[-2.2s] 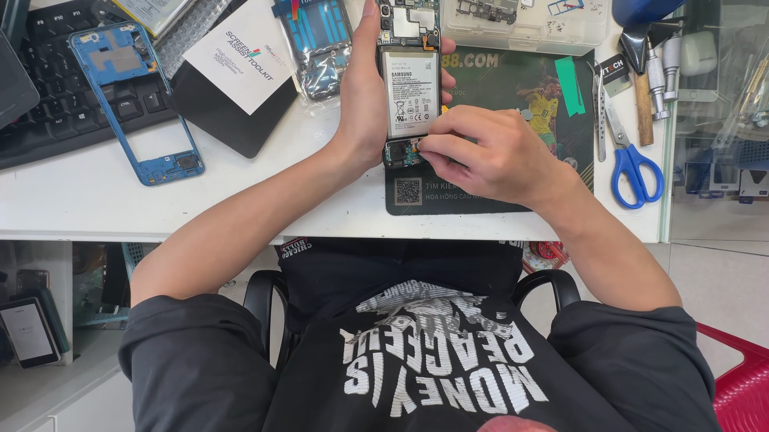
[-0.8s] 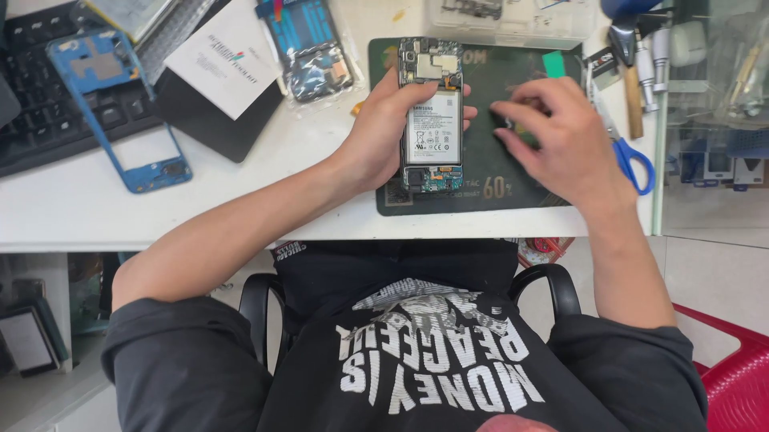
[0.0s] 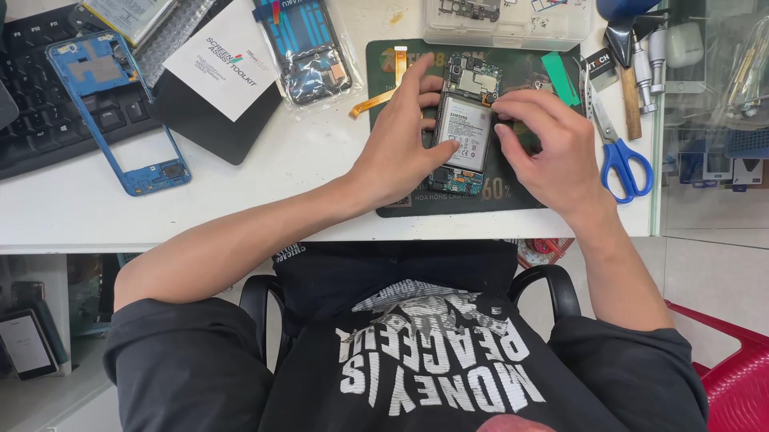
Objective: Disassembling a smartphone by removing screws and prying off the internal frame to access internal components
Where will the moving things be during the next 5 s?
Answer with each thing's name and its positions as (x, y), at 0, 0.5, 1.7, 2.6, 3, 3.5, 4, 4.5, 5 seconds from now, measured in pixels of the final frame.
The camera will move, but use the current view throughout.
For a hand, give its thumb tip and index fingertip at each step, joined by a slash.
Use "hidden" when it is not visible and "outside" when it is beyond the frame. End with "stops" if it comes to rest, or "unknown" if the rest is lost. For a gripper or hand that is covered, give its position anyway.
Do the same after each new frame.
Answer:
opened smartphone with white battery: (465, 125) (452, 134) (456, 147) stops
phone motherboard with silver shields: (473, 80) (454, 89) (454, 102) stops
left hand: (458, 144)/(433, 60) (432, 137)/(418, 107) (435, 143)/(396, 116) (440, 149)/(428, 84) stops
right hand: (503, 120)/(497, 107) (498, 130)/(488, 121) (486, 107)/(476, 85) (485, 107)/(480, 76) (452, 127)/(459, 76) (472, 112)/(479, 76) (510, 102)/(481, 98) (507, 95)/(481, 96) (501, 99)/(483, 97)

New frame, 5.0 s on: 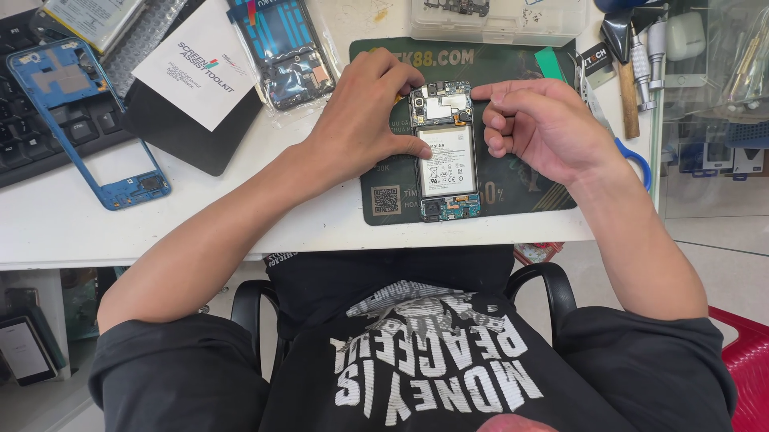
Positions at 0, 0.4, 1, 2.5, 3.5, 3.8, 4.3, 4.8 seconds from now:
silver precision screwdriver: (642, 70) (642, 70) (642, 70) (642, 70) (640, 52) (704, 61) (514, 72) (499, 82)
left hand: (430, 157)/(417, 88) (430, 158)/(418, 88) (431, 158)/(418, 87) (430, 143)/(419, 79) stops
right hand: (490, 99)/(472, 96) (489, 103)/(470, 96) (490, 109)/(471, 95) (653, 66)/(654, 61) (647, 75)/(665, 63) (731, 63)/(742, 49) (496, 66)/(535, 18) (482, 81)/(512, 27)

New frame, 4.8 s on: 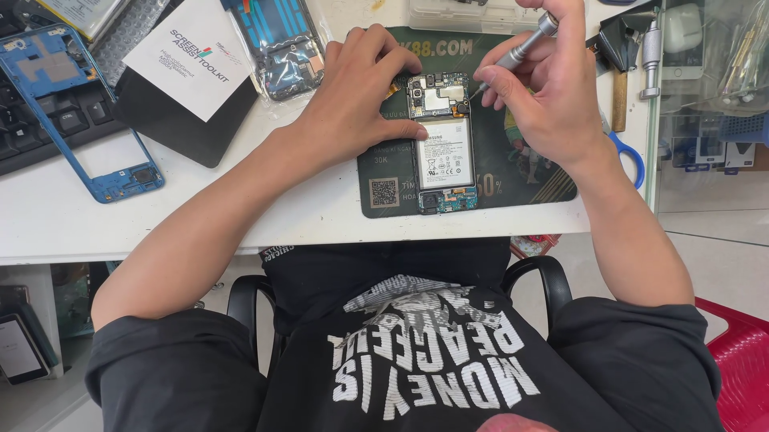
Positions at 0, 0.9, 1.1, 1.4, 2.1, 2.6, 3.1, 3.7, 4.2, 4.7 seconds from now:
silver precision screwdriver: (513, 58) (511, 69) (510, 69) (499, 82) (506, 72) (500, 79) (547, 74) (684, 9) (712, 10) (742, 11)
left hand: (428, 136)/(417, 72) (428, 137)/(417, 71) (427, 136)/(417, 71) (427, 136)/(417, 71) (425, 135)/(417, 70) (426, 135)/(416, 72) (456, 122)/(452, 81) (517, 39)/(500, 48) unknown
right hand: (485, 69)/(518, 12) (477, 78)/(509, 33) (475, 79)/(509, 33) (465, 78)/(512, 81) (481, 95)/(471, 51) (476, 107)/(491, 50) (521, 85)/(550, 33) (692, 4)/(704, 6) outside/(721, 14) (700, 1)/outside

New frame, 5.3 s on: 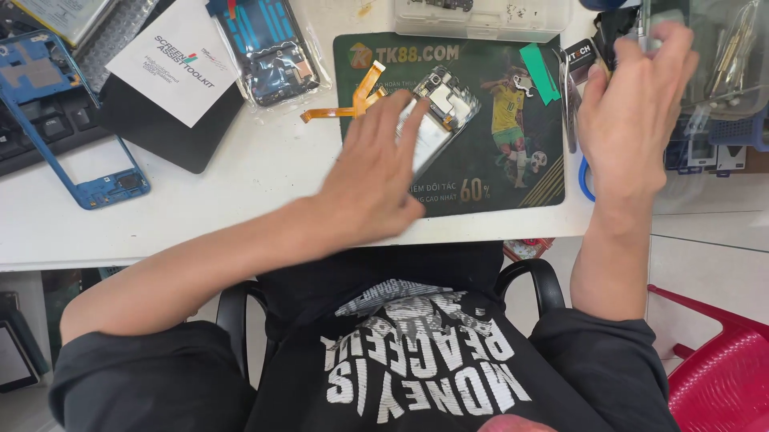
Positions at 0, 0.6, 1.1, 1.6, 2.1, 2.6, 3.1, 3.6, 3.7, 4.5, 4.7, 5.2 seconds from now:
opened smartphone with white battery: (423, 134) (410, 118) (413, 118) (413, 116) (412, 118) (413, 117) (418, 116) (418, 116) (417, 116) (417, 116) (416, 116) (417, 124)
silver precision screwdriver: (645, 36) (617, 54) stops
phone motherboard with silver shields: (448, 100) (457, 113) (456, 112) (457, 112) (456, 113) (456, 111) (459, 108) (460, 110) (458, 110) (459, 111) (459, 109) (450, 112)
left hand: (409, 194)/(426, 104) (412, 151)/(434, 82) (413, 151)/(433, 92) (414, 151)/(433, 90) (412, 151)/(432, 91) (411, 151)/(433, 93) (415, 147)/(454, 128) (419, 140)/(455, 129) (419, 142)/(454, 128) (419, 146)/(456, 129) (418, 144)/(455, 130) (419, 153)/(441, 101)
right hand: (605, 65)/(611, 57) (468, 142)/(471, 141) (472, 146)/(474, 148) (475, 147)/(471, 143) (468, 144)/(471, 141) (474, 145)/(478, 143) (475, 141)/(480, 142) (470, 137)/(475, 137) (469, 139)/(467, 136) (460, 142)/(466, 145) (465, 135)/(467, 146) (471, 139)/(473, 149)

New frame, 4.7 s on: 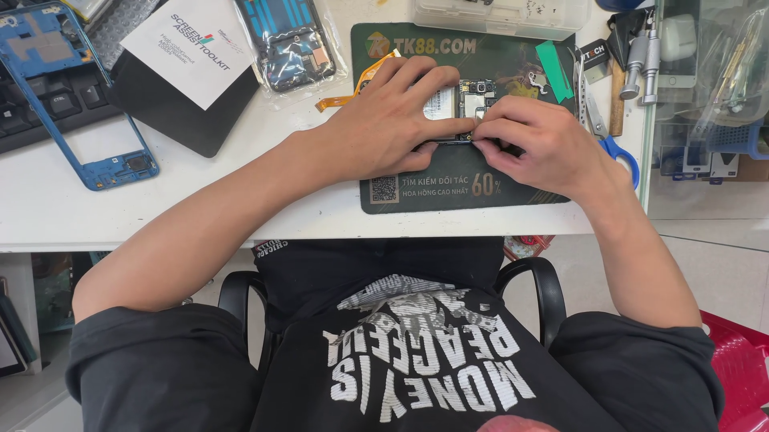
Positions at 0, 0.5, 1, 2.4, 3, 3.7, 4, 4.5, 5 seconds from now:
opened smartphone with white battery: (431, 110) (432, 119) (433, 118) (432, 109) (432, 109) (428, 112) (426, 112) (429, 116) (442, 132)
phone motherboard with silver shields: (475, 106) (466, 108) hidden (474, 105) (475, 107) (474, 108) (473, 108) (476, 107) (464, 93)
left hand: (433, 139)/(472, 125) (434, 148)/(461, 96) (432, 149)/(461, 79) (435, 146)/(464, 119) (436, 147)/(467, 117) (369, 147)/(405, 112) (370, 149)/(408, 103) (369, 153)/(406, 101) (409, 206)/(430, 143)
right hand: (481, 131)/(484, 142) (487, 135)/(488, 145) (489, 135)/(488, 142) (481, 131)/(489, 136) (475, 134)/(480, 135) (480, 129)/(486, 133) (481, 129)/(486, 132) (499, 119)/(502, 109) (514, 101)/(499, 80)

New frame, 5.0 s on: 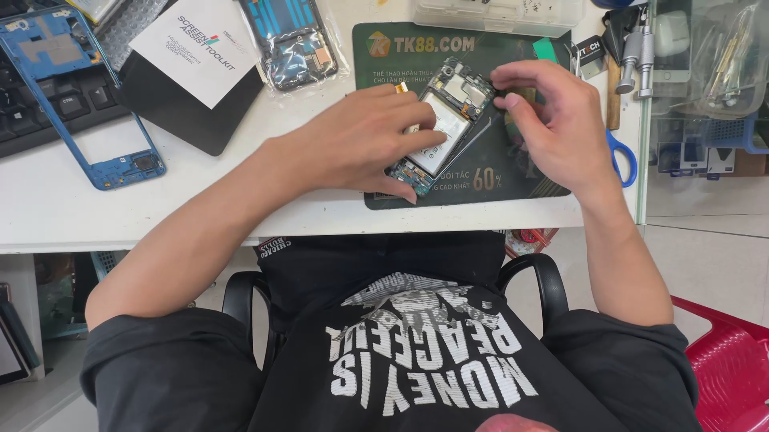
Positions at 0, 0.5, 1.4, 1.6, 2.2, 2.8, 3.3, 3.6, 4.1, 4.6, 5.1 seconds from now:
opened smartphone with white battery: (442, 128) (441, 134) (436, 136) (437, 135) (433, 136) (434, 136) (433, 137) stops
phone motherboard with silver shields: (464, 90) (455, 90) (439, 88) (440, 87) (438, 85) (460, 71) hidden hidden hidden hidden hidden
left hand: (411, 201)/(431, 139) (424, 200)/(429, 146) (429, 118)/(424, 48) (431, 119)/(424, 55) (431, 120)/(426, 64) (429, 123)/(428, 46) (424, 133)/(425, 45) (422, 133)/(423, 59) (427, 141)/(423, 40) (426, 115)/(422, 44) (407, 79)/(415, 58)
right hand: (512, 97)/(498, 76) (478, 87)/(473, 75) (497, 79)/(481, 61) (502, 95)/(478, 82) (483, 91)/(470, 86) (475, 67)/(492, 46) outside outside/(507, 0) (442, 75)/(443, 51) (410, 181)/(490, 104) (408, 177)/(478, 102)

